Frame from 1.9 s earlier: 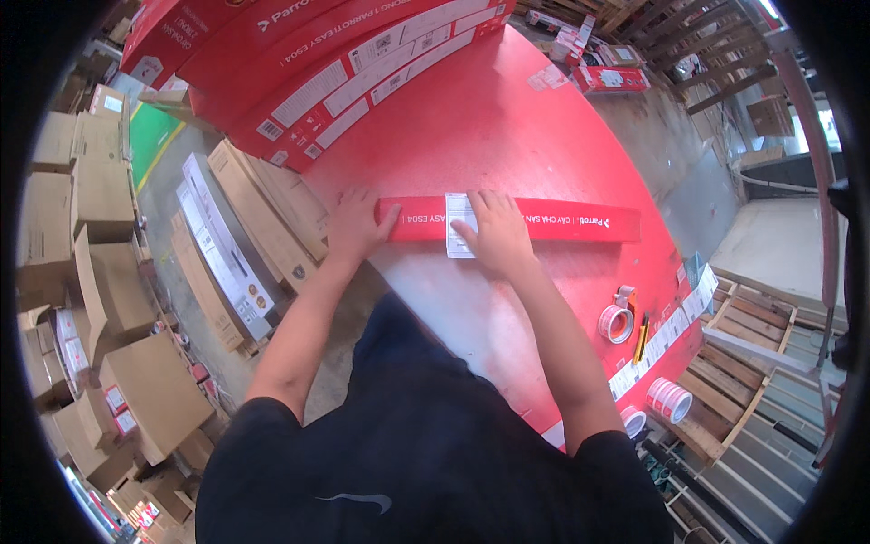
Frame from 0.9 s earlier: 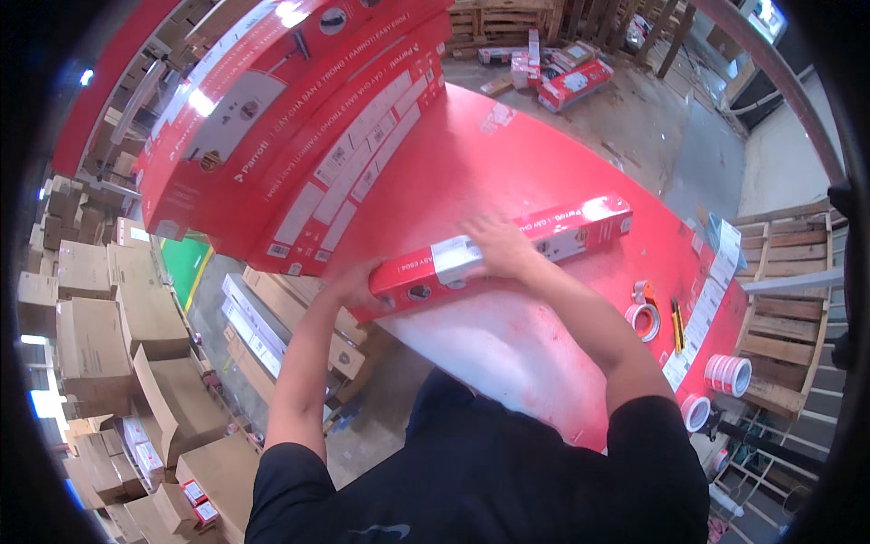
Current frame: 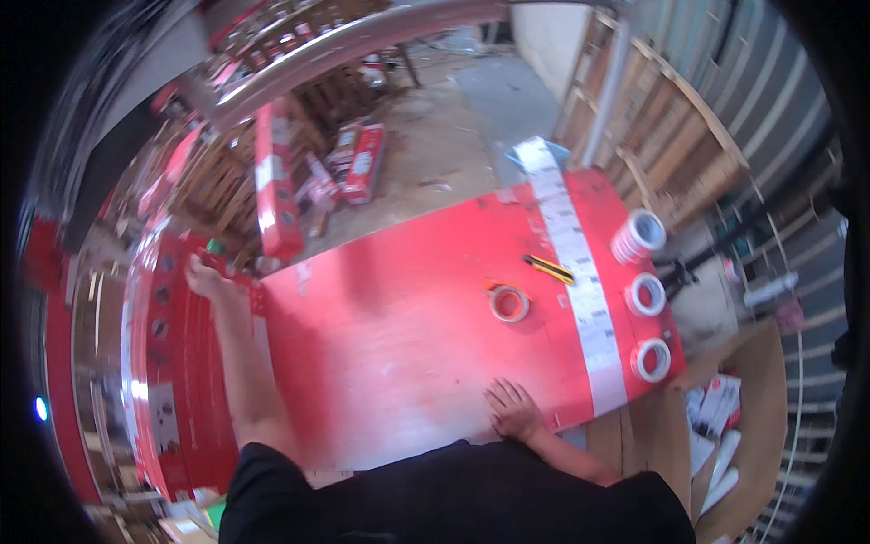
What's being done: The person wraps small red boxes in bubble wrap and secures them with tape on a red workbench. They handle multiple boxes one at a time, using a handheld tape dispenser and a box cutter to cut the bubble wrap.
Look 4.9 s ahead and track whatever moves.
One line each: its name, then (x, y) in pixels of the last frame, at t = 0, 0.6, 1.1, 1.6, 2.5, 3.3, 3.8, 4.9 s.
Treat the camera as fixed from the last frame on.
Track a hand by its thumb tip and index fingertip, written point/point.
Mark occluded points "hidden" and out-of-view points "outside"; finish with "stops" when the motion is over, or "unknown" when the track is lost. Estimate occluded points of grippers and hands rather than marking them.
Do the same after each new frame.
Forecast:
long red Parroti box: hidden hidden hidden (157, 378) (374, 364) (408, 379) (408, 379) (376, 376)
white shipping label: (602, 351) (602, 351) (602, 351) (602, 351) (602, 351) (626, 374) (612, 379) (488, 258)
long strip of shipping labels: (578, 272) (578, 272) (578, 272) (578, 272) (578, 272) (595, 305) (589, 308) (556, 277)
left hand: (203, 255)/(203, 250) (386, 446)/(354, 402) (375, 430)/(365, 416) (173, 441)/(146, 439) (385, 455)/(354, 440) (588, 414)/(593, 407) (588, 424)/(594, 416) (394, 463)/(361, 468)
right hand: (493, 415)/(489, 391) (485, 416)/(482, 390) (489, 415)/(485, 390) (504, 402)/(498, 375) (545, 402)/(549, 392) (603, 417)/(604, 406) (606, 375)/(606, 377) (506, 280)/(502, 244)

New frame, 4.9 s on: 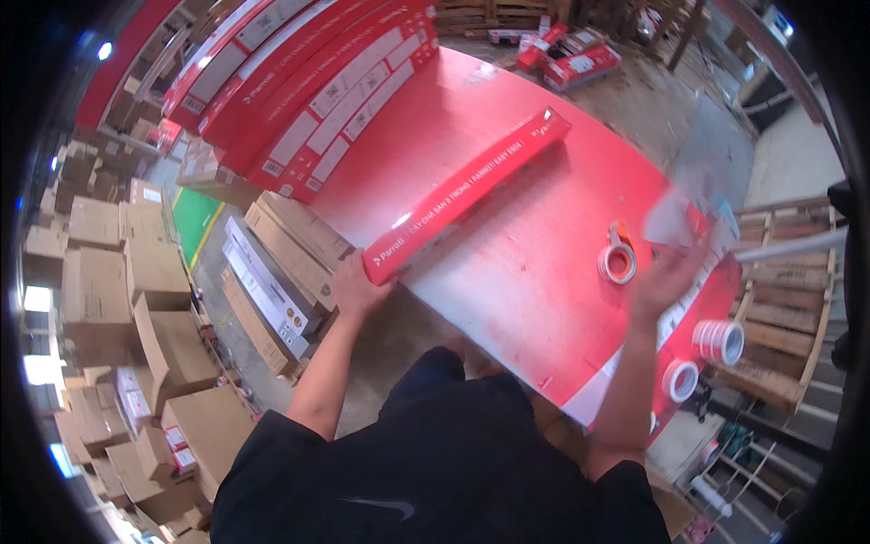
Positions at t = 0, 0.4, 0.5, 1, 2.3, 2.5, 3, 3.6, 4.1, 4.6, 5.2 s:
long red Parroti box: (469, 194) (459, 198) (461, 198) (470, 184) (643, 100) stops
long red Parroti box: hidden hidden hidden (270, 23) (275, 8) (273, 12) (425, 76) (523, 247) stops
white shipping label: (676, 214) (428, 191) (422, 191) (431, 146) (647, 41) (647, 41) hidden hidden hidden hidden hidden
white shipping label: (662, 371) (662, 371) (662, 371) (662, 371) (662, 371) (662, 371) (662, 371) (662, 371) (648, 414) (641, 415) (727, 323)
long strip of shipping labels: (676, 310) (676, 310) (676, 310) (676, 310) (676, 310) (676, 310) (676, 324) (662, 330) (648, 346) (644, 333) (682, 279)
left hand: (396, 275)/(365, 252) (399, 283)/(368, 253) (401, 283)/(369, 256) (387, 267)/(375, 247) (234, 74)/(208, 44) (229, 81)/(209, 47) (338, 180)/(329, 142) (584, 375)/(581, 354) (567, 405)/(572, 401) (546, 412)/(560, 411) (531, 402)/(537, 382)
right hand: (671, 241)/(694, 218) (460, 251)/(453, 215) (456, 237)/(449, 204) (426, 229)/(427, 210) (516, 255)/(529, 234) (513, 250)/(527, 231) (558, 366)/(565, 364) (562, 411)/(563, 409) (558, 433)/(564, 435) (574, 416)/(575, 417) (734, 339)/(742, 328)

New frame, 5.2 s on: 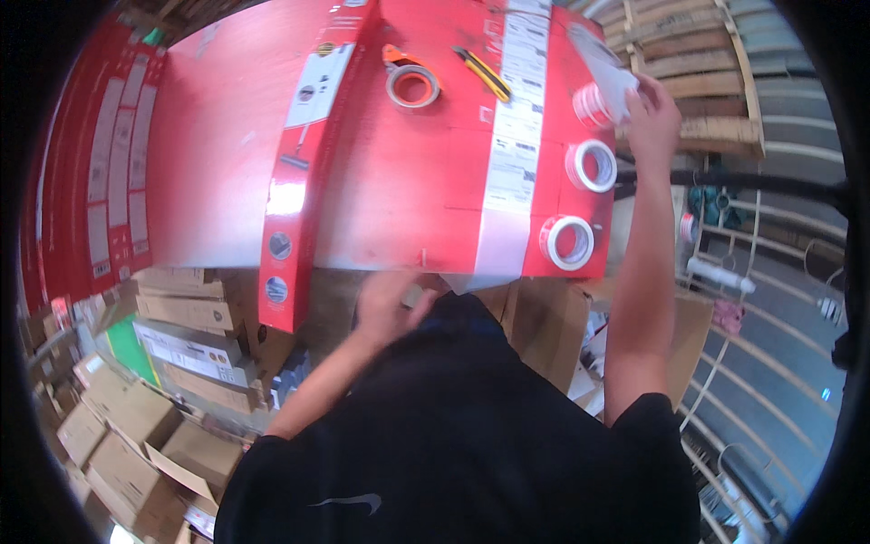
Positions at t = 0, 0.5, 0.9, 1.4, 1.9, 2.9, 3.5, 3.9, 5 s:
long red Parroti box: (306, 147) (271, 148) (278, 160) (274, 137) outside outside stops
long red Parroti box: hidden hidden hidden hidden hidden hidden (258, 107) (267, 127) (267, 127)
white shipping label: (605, 75) outside (263, 138) (237, 127) hidden hidden hidden hidden hidden
white shipping label: (511, 174) (511, 174) (511, 174) (511, 174) (511, 174) (511, 174) (511, 174) (502, 217) (542, 148)
long strip of shipping labels: (517, 136) (517, 136) (517, 136) (517, 136) (517, 136) (517, 136) (519, 111) (515, 145) (513, 157)
left hand: (424, 289)/(415, 266) (239, 245)/(203, 228) (252, 250)/(212, 229) (225, 238)/(225, 223) unknown
right hand: (627, 89)/(631, 74) (327, 52)/(310, 15) (281, 160)/(263, 137) (247, 148)/(242, 130) (338, 177)/(335, 144) (326, 168)/(323, 138) (486, 251)/(496, 248) (474, 293)/(480, 294) (575, 131)/(579, 133)

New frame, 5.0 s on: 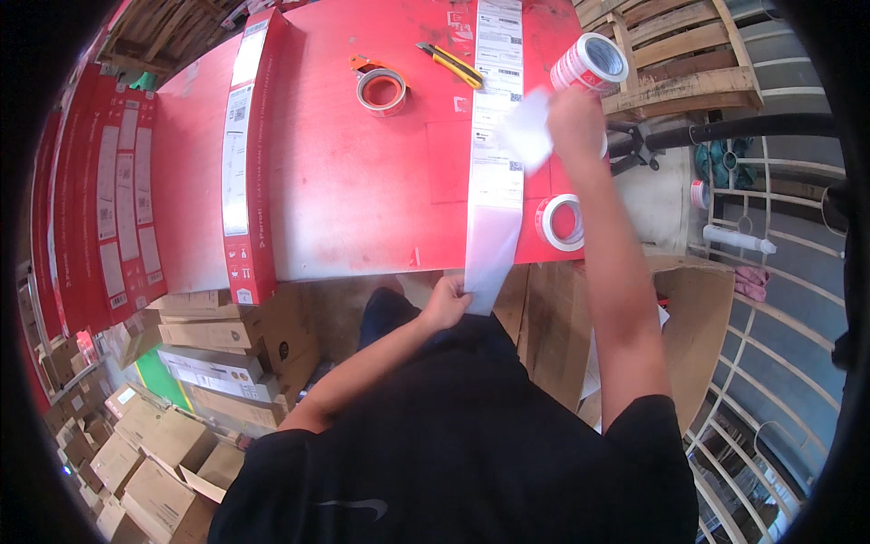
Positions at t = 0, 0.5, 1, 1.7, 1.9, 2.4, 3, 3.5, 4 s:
long red Parroti box: (249, 150) (243, 137) (227, 163) (215, 153) (204, 159) hidden hidden hidden hidden
white shipping label: (527, 129) (590, 86) outside (209, 204) (182, 195) hidden hidden hidden hidden
long strip of shipping labels: (498, 143) (469, 56) (469, 56) (469, 56) (469, 56) (469, 56) hidden hidden hidden
left hand: (477, 296)/(486, 282) (253, 258)/(217, 241) (231, 278)/(200, 268) (227, 279)/(206, 265) (209, 272)/(211, 258) unknown
right hand: (555, 105)/(561, 107) (608, 83)/(613, 65) (228, 64)/(204, 33) (212, 215)/(220, 192) (193, 212)/(189, 196) (319, 231)/(305, 205) (331, 209)/(313, 184) (336, 200)/(319, 170) (322, 205)/(334, 155)

